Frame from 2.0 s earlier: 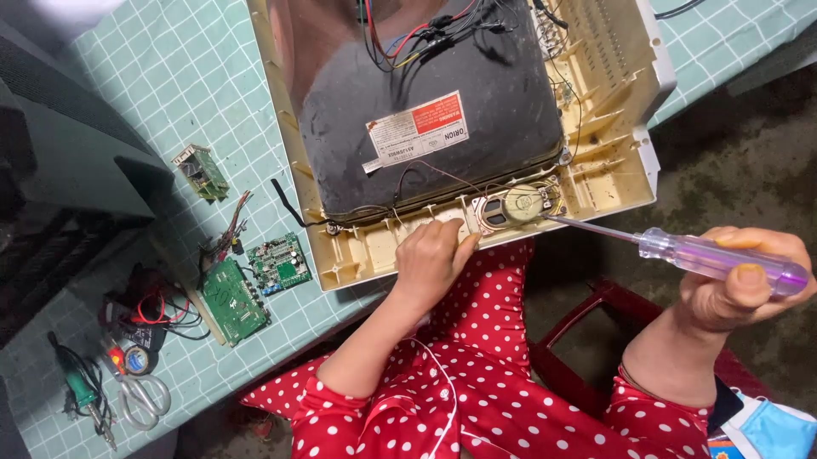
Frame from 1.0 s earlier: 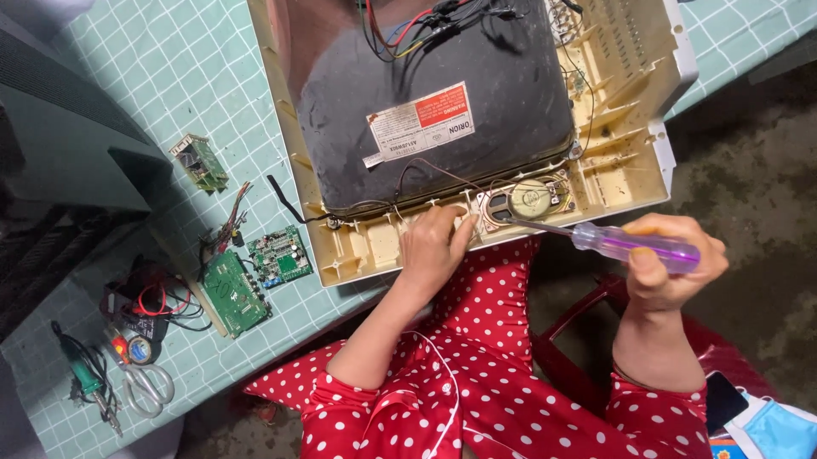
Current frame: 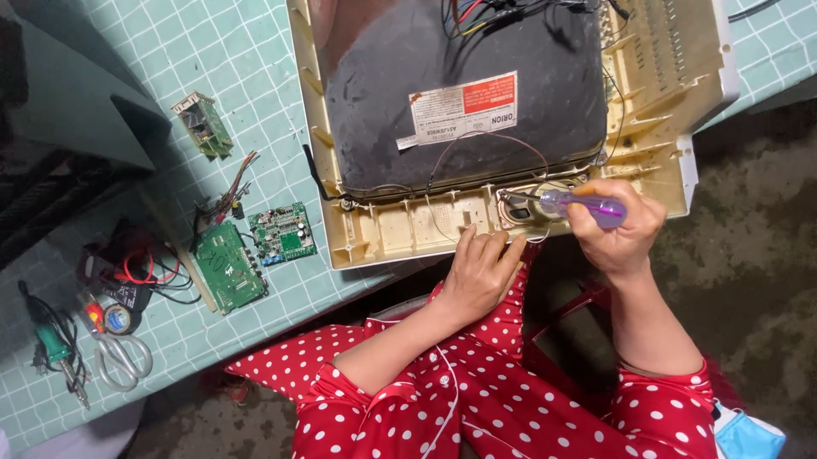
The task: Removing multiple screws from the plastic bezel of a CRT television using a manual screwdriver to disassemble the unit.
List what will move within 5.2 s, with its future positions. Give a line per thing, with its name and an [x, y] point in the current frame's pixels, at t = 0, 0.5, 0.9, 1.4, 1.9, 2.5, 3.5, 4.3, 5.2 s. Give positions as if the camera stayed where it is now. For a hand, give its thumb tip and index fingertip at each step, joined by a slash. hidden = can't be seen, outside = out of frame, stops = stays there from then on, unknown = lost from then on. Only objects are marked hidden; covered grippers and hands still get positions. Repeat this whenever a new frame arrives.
screwdriver with clear purple handle: [571, 205] [562, 200] [560, 196] [553, 196] [554, 190] stops
left hand: [520, 261]/[521, 238] [520, 261]/[523, 237] [521, 261]/[523, 237] [514, 271]/[515, 252] [439, 322]/[441, 314] [382, 316]/[383, 306] [363, 298]/[363, 292] [337, 278]/[337, 271] [337, 276]/[336, 271]
right hand: [567, 196]/[579, 189] [559, 189]/[571, 185] [555, 185]/[569, 179] [551, 202]/[558, 180] [559, 214]/[574, 173] [567, 205]/[562, 162] [562, 212]/[565, 172] [552, 202]/[598, 176] [546, 190]/[555, 154]

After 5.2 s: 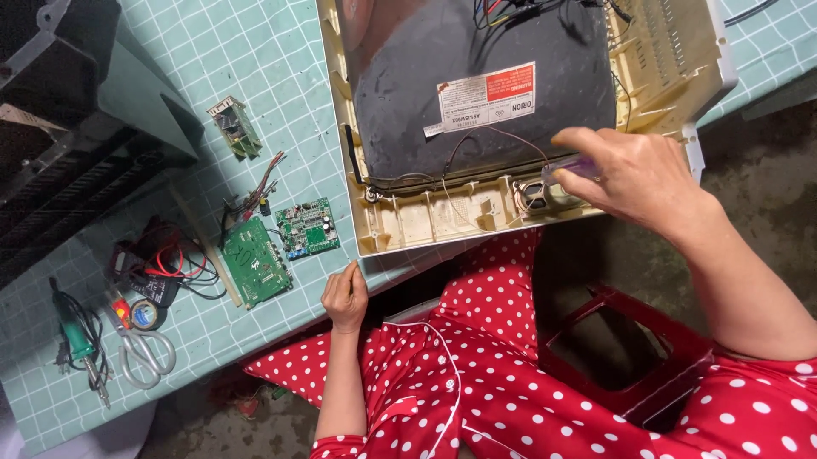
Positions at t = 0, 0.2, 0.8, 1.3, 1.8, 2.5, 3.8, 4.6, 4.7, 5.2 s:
right hand: [556, 172]/[563, 139] [561, 195]/[573, 162] [564, 171]/[564, 152] [547, 175]/[585, 147] [549, 175]/[594, 143] [551, 172]/[547, 151] [554, 167]/[556, 147] [555, 154]/[565, 125] [551, 169]/[555, 146] [547, 157]/[580, 139]

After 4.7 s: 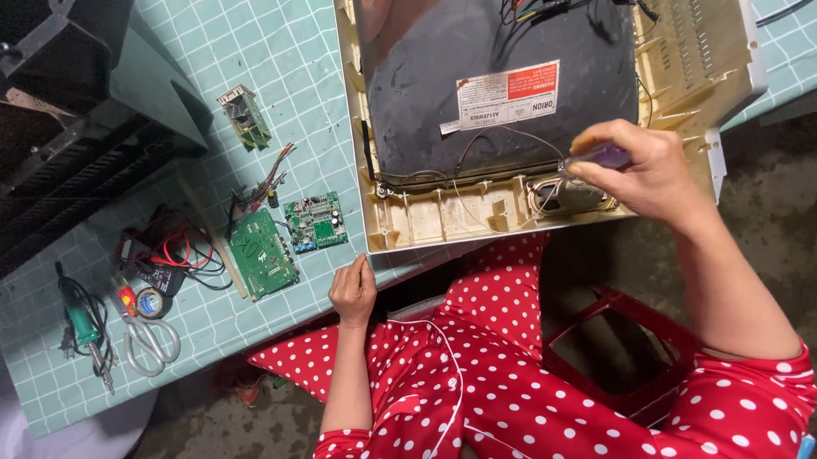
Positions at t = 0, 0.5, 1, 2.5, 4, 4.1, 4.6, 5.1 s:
left hand: [363, 262]/[363, 256] [363, 262]/[363, 256] [363, 261]/[364, 256] [458, 269]/[450, 255] [608, 175]/[590, 133] [610, 176]/[586, 139] [593, 174]/[616, 138] [587, 178]/[585, 148]
right hand: [570, 170]/[576, 146] [567, 157]/[602, 139] [587, 177]/[581, 146] [549, 170]/[574, 139] [558, 170]/[577, 155] [559, 169]/[580, 155] [552, 174]/[569, 162] [550, 183]/[565, 176]

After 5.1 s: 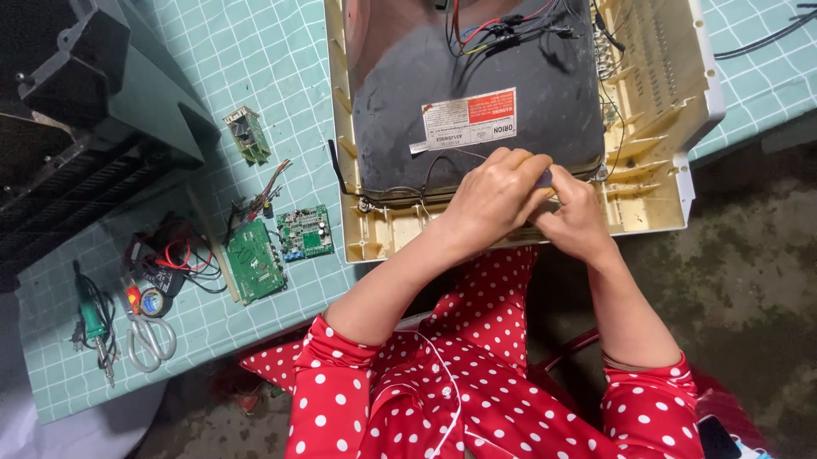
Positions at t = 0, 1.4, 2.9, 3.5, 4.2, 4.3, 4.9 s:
left hand: [548, 194]/[545, 166] [544, 192]/[551, 167] [551, 183]/[556, 163] outside [506, 429]/[527, 375] [499, 411]/[512, 355] [552, 202]/[537, 165]
right hand: [521, 199]/[535, 192] [521, 192]/[537, 185] [520, 192]/[540, 190] [529, 188]/[539, 177] [518, 193]/[530, 177] [519, 193]/[532, 175] [517, 199]/[532, 186]

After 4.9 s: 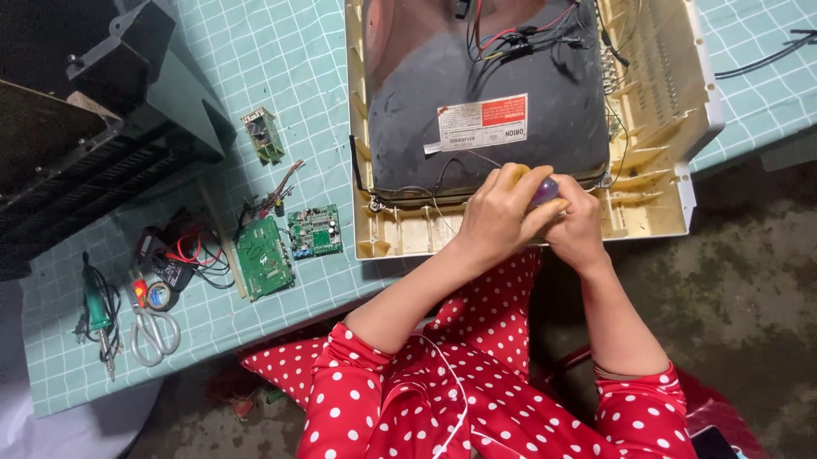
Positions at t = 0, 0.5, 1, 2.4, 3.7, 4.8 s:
screwdriver with clear purple handle: [544, 193] [539, 190] [539, 194] [525, 194] [719, 163] [680, 153]
left hand: [561, 203]/[548, 168] [558, 197]/[543, 170] [555, 200]/[564, 174] [477, 242]/[479, 228] [473, 239]/[470, 233] [471, 240]/[470, 233]
right hand: [526, 203]/[540, 190] [522, 201]/[531, 190] [522, 192]/[529, 181] [514, 198]/[523, 183] [704, 161]/[739, 149] [664, 152]/[688, 145]

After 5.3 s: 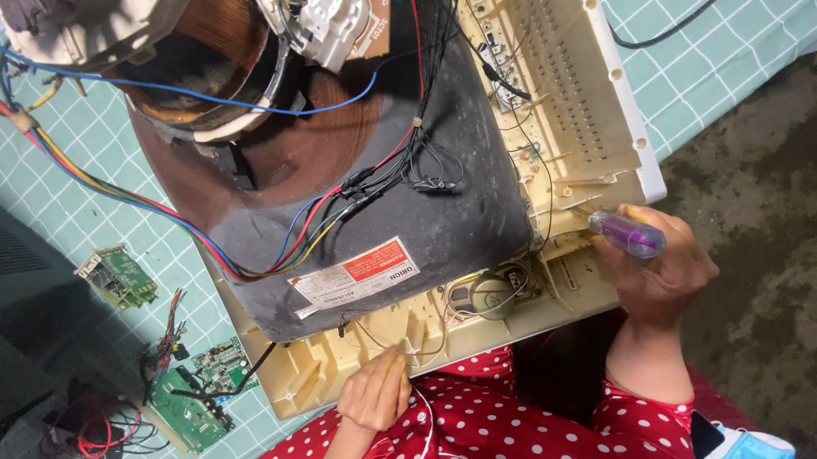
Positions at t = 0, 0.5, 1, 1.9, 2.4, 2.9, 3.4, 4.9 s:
screwdriver with clear purple handle: [617, 229] [631, 235] [661, 276] outside [489, 453] [478, 442] [474, 440] [471, 445]
left hand: [404, 373]/[402, 357] [404, 373]/[404, 358] [404, 376]/[402, 354] [413, 370]/[390, 329] [381, 362]/[389, 346] [378, 379]/[382, 360] [376, 371]/[382, 353] [375, 367]/[386, 355]
right hand: [598, 233]/[633, 214] [613, 238]/[649, 220] [633, 280]/[681, 252] outside/[460, 441] outside/[507, 427] outside/[494, 415] outside/[490, 415] outside/[485, 420]

